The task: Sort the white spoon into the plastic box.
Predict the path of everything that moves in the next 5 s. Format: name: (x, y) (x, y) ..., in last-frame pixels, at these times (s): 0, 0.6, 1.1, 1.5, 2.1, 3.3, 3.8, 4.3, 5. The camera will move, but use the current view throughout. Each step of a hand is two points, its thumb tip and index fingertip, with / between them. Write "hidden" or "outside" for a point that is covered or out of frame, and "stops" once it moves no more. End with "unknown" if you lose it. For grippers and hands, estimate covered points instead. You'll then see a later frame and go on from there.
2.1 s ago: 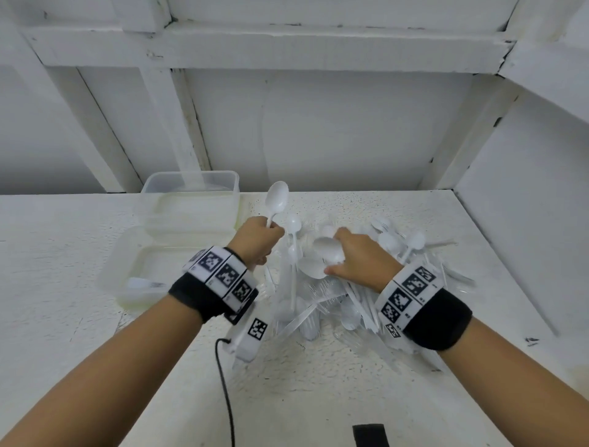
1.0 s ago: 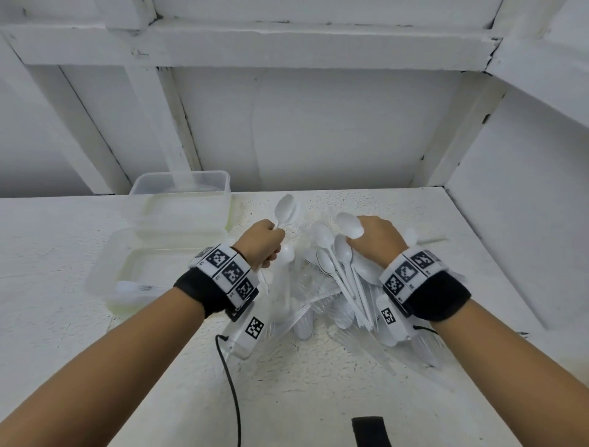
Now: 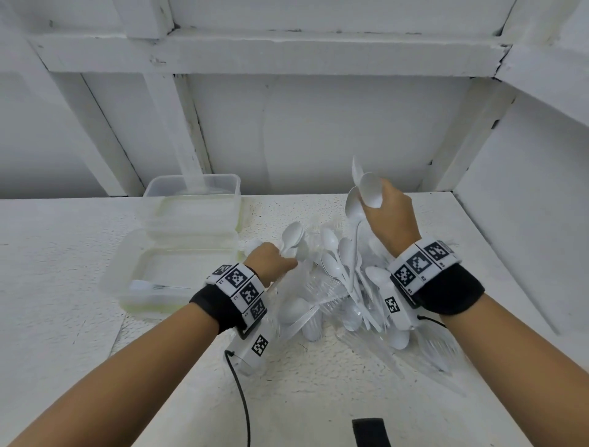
stack of white plastic spoons: (291, 238) (268, 225) (276, 235) (282, 228) (281, 224) (285, 237) (282, 254) (295, 258) (284, 259)
small bunch of white plastic spoons: (364, 192) (332, 201) (331, 197) (324, 197) (319, 202) (321, 209) (321, 202) (319, 207) (324, 209)
left hand: (291, 263)/(280, 268) (274, 242)/(283, 248) (282, 247)/(287, 258) (278, 237)/(287, 254) (274, 232)/(287, 244) (281, 235)/(276, 244) (283, 246)/(289, 256) (293, 255)/(312, 260) (291, 252)/(303, 256)
right hand: (362, 189)/(363, 196) (316, 200)/(320, 208) (308, 201)/(313, 196) (306, 201)/(305, 194) (303, 205)/(299, 204) (311, 218)/(309, 224) (307, 204)/(305, 211) (302, 212)/(304, 215) (306, 212)/(316, 203)

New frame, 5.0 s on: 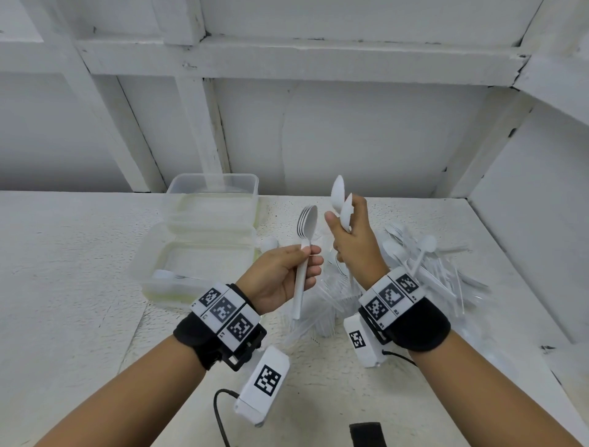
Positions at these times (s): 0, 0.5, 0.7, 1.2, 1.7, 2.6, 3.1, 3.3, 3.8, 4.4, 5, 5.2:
stack of white plastic spoons: (303, 253) (301, 249) (295, 253) (289, 247) (281, 239) (207, 232) (186, 262) (181, 274) stops
small bunch of white plastic spoons: (342, 207) (334, 227) (330, 227) (311, 212) hidden hidden hidden hidden hidden hidden hidden hidden
left hand: (309, 248)/(321, 252) (306, 245)/(317, 248) (301, 247)/(312, 251) (294, 244)/(303, 243) (288, 245)/(296, 243) (154, 221)/(157, 225) (140, 243)/(148, 250) (140, 242)/(149, 249) (131, 237)/(136, 238) (306, 256)/(309, 257) (311, 307)/(300, 294) (307, 296)/(290, 291)
right hand: (325, 210)/(335, 202) (312, 223)/(317, 220) (309, 224)/(315, 215) (303, 218)/(309, 225) (293, 214)/(285, 222) (224, 239)/(221, 230) (207, 263)/(206, 256) (202, 267)/(204, 260) (201, 254)/(200, 247) (371, 271)/(365, 269) (371, 281)/(362, 273) (364, 270)/(358, 267)

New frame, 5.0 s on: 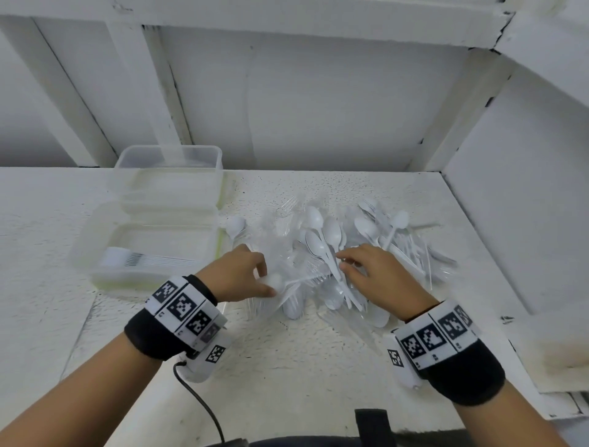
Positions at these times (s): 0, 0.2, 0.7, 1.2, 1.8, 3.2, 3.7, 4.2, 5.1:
stack of white plastic spoons: (287, 282) (275, 279) (225, 199) (287, 208) (286, 217) (295, 219) (286, 212) (254, 212) (298, 214)
small bunch of white plastic spoons: hidden hidden hidden hidden (327, 241) (357, 192) (348, 203) (318, 234) (361, 213)
left hand: (278, 291)/(267, 277) (272, 280)/(254, 276) (239, 187)/(232, 188) (296, 210)/(294, 214) (296, 230)/(294, 237) (310, 230)/(296, 237) (287, 229)/(287, 236) (272, 204)/(268, 210) (307, 236)/(293, 232)
right hand: (340, 261)/(331, 253) (334, 251)/(328, 247) (327, 239)/(330, 241) (322, 238)/(322, 238) (322, 230)/(329, 234) (357, 205)/(353, 210) (349, 210)/(346, 220) (322, 250)/(331, 251) (353, 227)/(351, 234)

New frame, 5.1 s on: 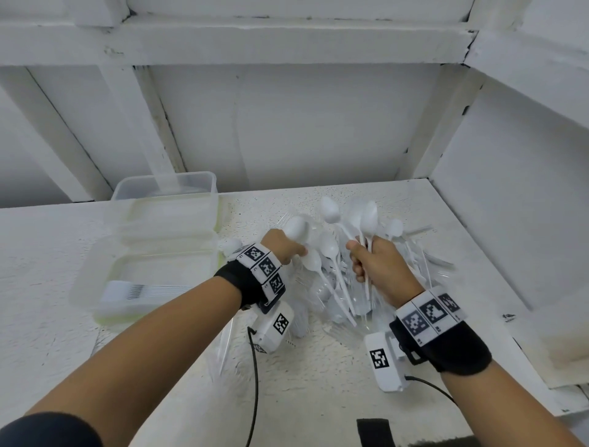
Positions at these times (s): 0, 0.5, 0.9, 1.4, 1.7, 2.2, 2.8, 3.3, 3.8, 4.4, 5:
stack of white plastic spoons: (295, 231) (255, 205) (237, 227) (240, 247) (234, 257) (247, 255) (267, 263) (261, 266) (258, 250) (253, 255) (253, 256)
small bunch of white plastic spoons: (357, 226) (306, 194) (287, 190) (275, 196) (289, 194) (281, 196) (275, 202) (274, 210) (276, 238) (273, 224) hidden
left hand: (306, 253)/(292, 250) (283, 219)/(267, 221) (248, 202)/(262, 222) (228, 217)/(263, 235) (225, 223)/(243, 224) (254, 239)/(255, 243) (264, 230)/(284, 231) (249, 220)/(257, 229) (236, 213)/(244, 221) (247, 220)/(254, 224) (235, 214)/(254, 228)
right hand: (350, 240)/(349, 247) (290, 215)/(295, 218) (278, 210)/(284, 223) (265, 216)/(267, 222) (282, 210)/(288, 220) (273, 216)/(280, 224) (266, 231)/(287, 212) (281, 228)/(283, 219) (269, 246)/(272, 248) (266, 235)/(262, 241) (268, 240)/(260, 233)

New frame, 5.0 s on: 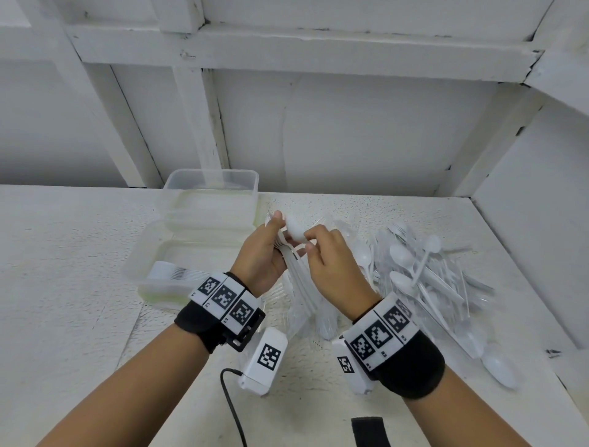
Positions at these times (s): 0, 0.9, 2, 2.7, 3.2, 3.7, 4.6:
stack of white plastic spoons: (294, 253) (242, 220) (199, 267) (200, 269) (202, 259) stops
left hand: (280, 211)/(297, 226) (209, 191)/(231, 210) (142, 236)/(146, 236) (143, 233)/(146, 236) (156, 207)/(159, 200) (338, 274)/(338, 275) (397, 278)/(394, 260)
right hand: (308, 239)/(301, 232) (258, 230)/(248, 207) (198, 261)/(194, 255) (199, 260)/(193, 258) (230, 228)/(223, 225) (375, 275)/(365, 265) (415, 268)/(415, 271)

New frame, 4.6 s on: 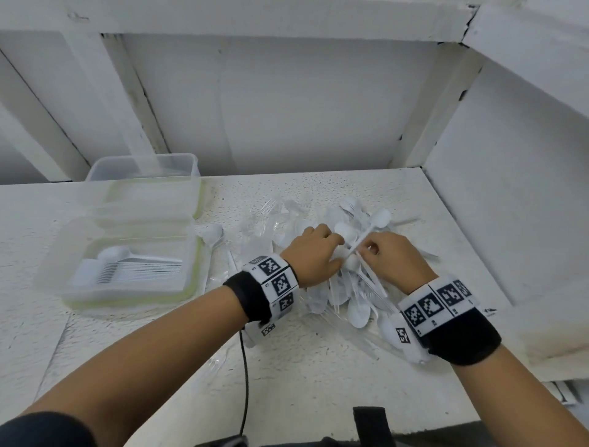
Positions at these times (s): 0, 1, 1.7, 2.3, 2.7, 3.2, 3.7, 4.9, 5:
pair of white plastic spoons: hidden hidden (301, 223) (318, 219) (342, 231) (340, 229) (270, 205) (246, 227) (250, 227)
few white plastic spoons: (366, 232) (378, 217) (358, 229) (360, 216) (374, 232) (377, 227) (353, 221) (316, 227) (322, 227)
left hand: (343, 257)/(341, 238) (356, 249)/(346, 247) (302, 222)/(305, 228) (315, 231)/(314, 238) (348, 252)/(335, 255) (355, 260)/(337, 257) (280, 197)/(277, 208) (245, 183)/(249, 213) (261, 192)/(260, 208)
right hand: (361, 244)/(362, 247) (386, 223)/(383, 218) (355, 230)/(367, 248) (351, 221)/(360, 237) (367, 228)/(368, 246) (376, 234)/(369, 246) (348, 229)/(342, 237) (311, 227)/(308, 238) (317, 227)/(311, 238)

